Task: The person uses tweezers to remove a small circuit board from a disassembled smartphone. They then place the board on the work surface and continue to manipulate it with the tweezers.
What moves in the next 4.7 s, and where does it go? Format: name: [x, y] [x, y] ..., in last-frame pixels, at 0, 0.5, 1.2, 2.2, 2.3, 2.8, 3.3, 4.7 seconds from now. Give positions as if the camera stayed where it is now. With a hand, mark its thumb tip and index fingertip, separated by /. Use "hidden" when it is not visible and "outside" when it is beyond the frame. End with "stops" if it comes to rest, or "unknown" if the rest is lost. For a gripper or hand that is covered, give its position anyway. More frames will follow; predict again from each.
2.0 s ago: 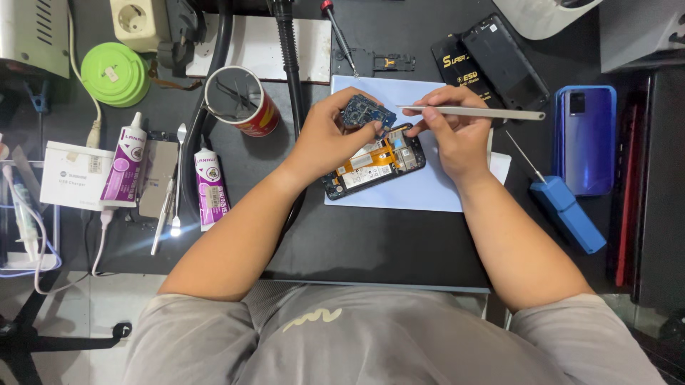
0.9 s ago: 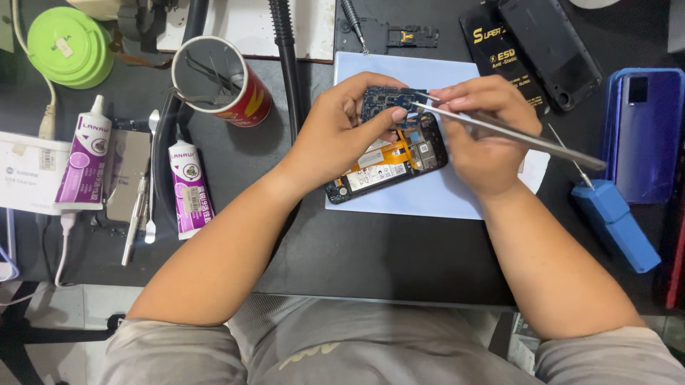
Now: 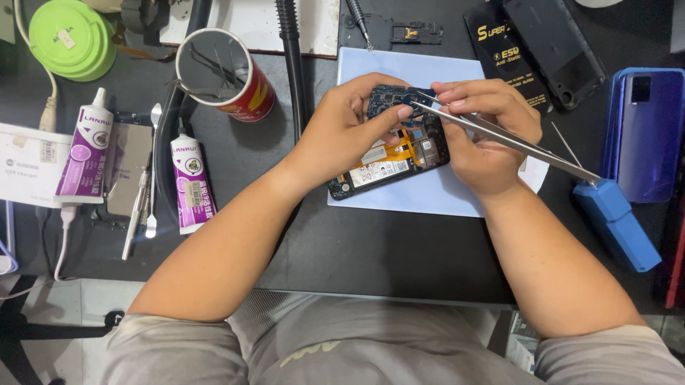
right hand: [438, 110]/[454, 105] [434, 109]/[448, 106] [436, 105]/[448, 104] [427, 113]/[440, 109] [426, 113]/[441, 109] [434, 108]/[446, 106] [434, 110]/[444, 109] [448, 109]/[462, 104]

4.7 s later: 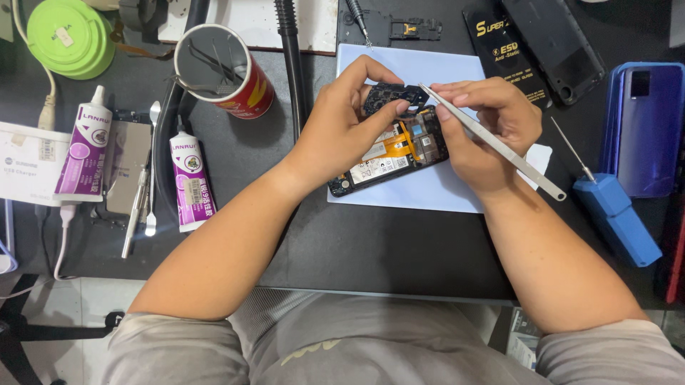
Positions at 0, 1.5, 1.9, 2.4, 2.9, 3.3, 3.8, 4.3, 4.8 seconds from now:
small blue circuit board: [394, 98] [374, 65] [403, 68] [417, 112] [460, 81] [495, 55] [523, 36] [516, 23] [505, 29]
long metal tweezers: [493, 141] hidden [466, 87] [450, 101] [492, 113] stops
opened smartphone with exposed battery: [387, 153] [387, 153] [387, 153] [387, 153] [387, 153] [419, 157] [424, 136] [411, 124] [408, 115]
left hand: [403, 106]/[394, 89] [380, 87]/[353, 40] [393, 87]/[357, 40] [421, 112]/[409, 80] [436, 149]/[421, 74] [420, 176]/[424, 104] [438, 140]/[409, 71] [411, 102]/[399, 54] [370, 44]/[428, 67]
right hand: [443, 105]/[457, 100] [515, 91]/[528, 71] [457, 84]/[457, 82] [446, 96]/[439, 86] [483, 78]/[481, 68] [517, 60]/[518, 49] [535, 51]/[544, 37] [510, 49]/[546, 18] [500, 57]/[526, 35]

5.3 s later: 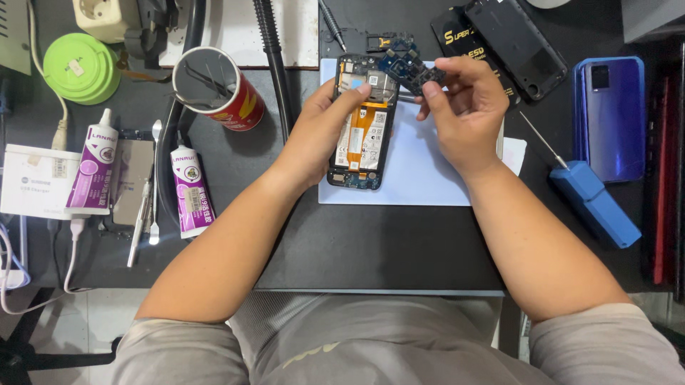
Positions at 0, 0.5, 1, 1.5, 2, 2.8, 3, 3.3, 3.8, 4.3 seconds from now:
small blue circuit board: [410, 67] [397, 78] [386, 87] [387, 89] [386, 92] [385, 92] [382, 96] [380, 100] stops
opened smartphone with exposed battery: [363, 123] [366, 126] [370, 130] [372, 134] [371, 136] [372, 138] [371, 139] [371, 144] stops
left hand: [362, 90]/[376, 90] [376, 115]/[379, 93] [385, 125]/[385, 97] [389, 128]/[385, 97] [389, 129]/[385, 97] [389, 131]/[385, 101] [376, 105]/[383, 105] [372, 102]/[380, 109] [368, 95]/[378, 110] [365, 99]/[378, 104]
right hand: [426, 89]/[438, 67] [423, 86]/[428, 64] [412, 95]/[413, 75] [411, 96]/[412, 78] [407, 98]/[409, 81] [403, 97]/[407, 79] [400, 100]/[406, 82] [399, 104]/[405, 86] [402, 101]/[407, 89] [405, 100]/[408, 92]

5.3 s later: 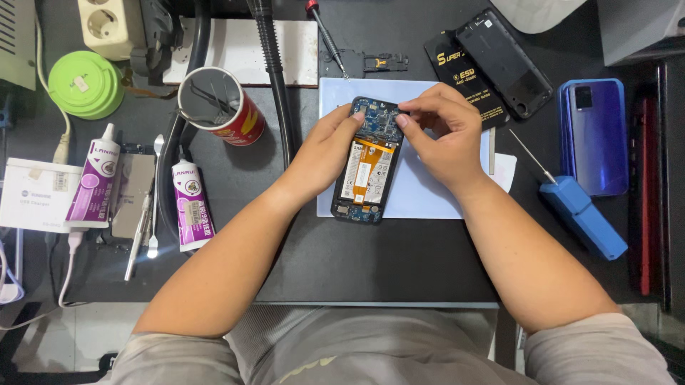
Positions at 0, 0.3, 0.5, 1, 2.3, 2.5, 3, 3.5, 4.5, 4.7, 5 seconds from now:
left hand: [359, 116]/[376, 117] [359, 115]/[376, 118] [360, 116]/[375, 117] [354, 111]/[362, 115] [347, 103]/[359, 115] [346, 104]/[359, 113] [349, 105]/[360, 111] [349, 106]/[362, 109] [357, 110]/[364, 108] [361, 115]/[367, 113] [361, 116]/[369, 114]
right hand: [399, 118]/[401, 109] [404, 114]/[407, 107] [402, 117]/[402, 111] [389, 143]/[390, 113] [387, 142]/[399, 113] [386, 143]/[397, 115] [386, 143]/[399, 116] [388, 144]/[396, 122] [389, 132]/[400, 96] [390, 134]/[396, 93] [393, 133]/[392, 96]

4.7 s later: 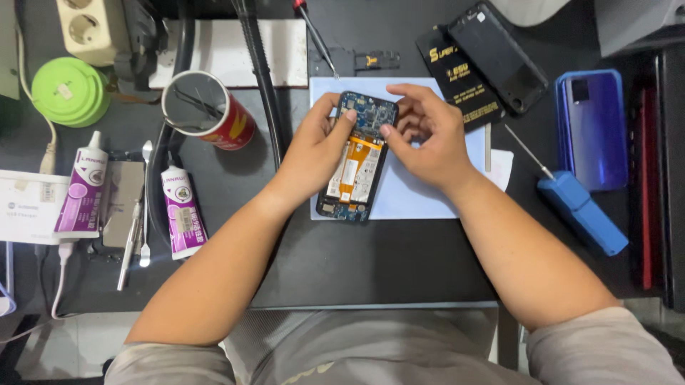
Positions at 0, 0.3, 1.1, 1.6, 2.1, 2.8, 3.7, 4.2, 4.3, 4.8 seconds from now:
small blue circuit board: [367, 113] [365, 116] [369, 114] [371, 114] [374, 116] [374, 119] [376, 123] [371, 117] [372, 117] [350, 97]
opened smartphone with exposed battery: [356, 156] [355, 158] [362, 158] [365, 157] [367, 159] [368, 162] [370, 165] [367, 162] [368, 162] [357, 140]
left hand: [354, 113]/[360, 110] [353, 114]/[362, 111] [357, 112]/[364, 111] [360, 129]/[366, 112] [366, 130]/[371, 114] [368, 134]/[372, 117] [370, 140]/[374, 119] [366, 135]/[367, 115] [365, 136]/[368, 117] [345, 112]/[345, 98]
right hand: [384, 132]/[389, 90] [387, 131]/[385, 93] [386, 134]/[381, 94] [384, 135]/[381, 95] [386, 137]/[381, 99] [385, 139]/[378, 101] [381, 141]/[379, 108] [376, 139]/[374, 107] [375, 138]/[373, 110] [376, 132]/[384, 107]

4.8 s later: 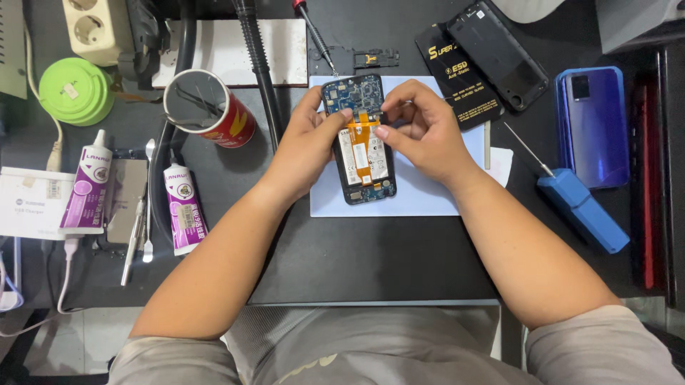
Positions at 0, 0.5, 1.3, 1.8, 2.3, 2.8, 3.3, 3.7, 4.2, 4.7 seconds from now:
small blue circuit board: [353, 96] [352, 98] [350, 95] [355, 93] [357, 97] [360, 98] [365, 102] [366, 108] stops
opened smartphone with exposed battery: [360, 139] [358, 141] [360, 137] [363, 136] [364, 140] [366, 140] [369, 144] stops
left hand: [348, 111]/[348, 97] [359, 118]/[360, 101] [360, 117]/[357, 98] [363, 118]/[362, 96] [365, 123]/[362, 96] [368, 126]/[364, 97] [375, 131]/[366, 105] [372, 139]/[365, 110] [375, 137]/[369, 109] [376, 139]/[371, 109]
right hand: [379, 131]/[387, 107] [386, 135]/[382, 124] [380, 129]/[386, 115] [384, 124]/[388, 113] [385, 121]/[394, 87] [388, 120]/[391, 90] [390, 123]/[383, 111] [389, 129]/[387, 119] stops

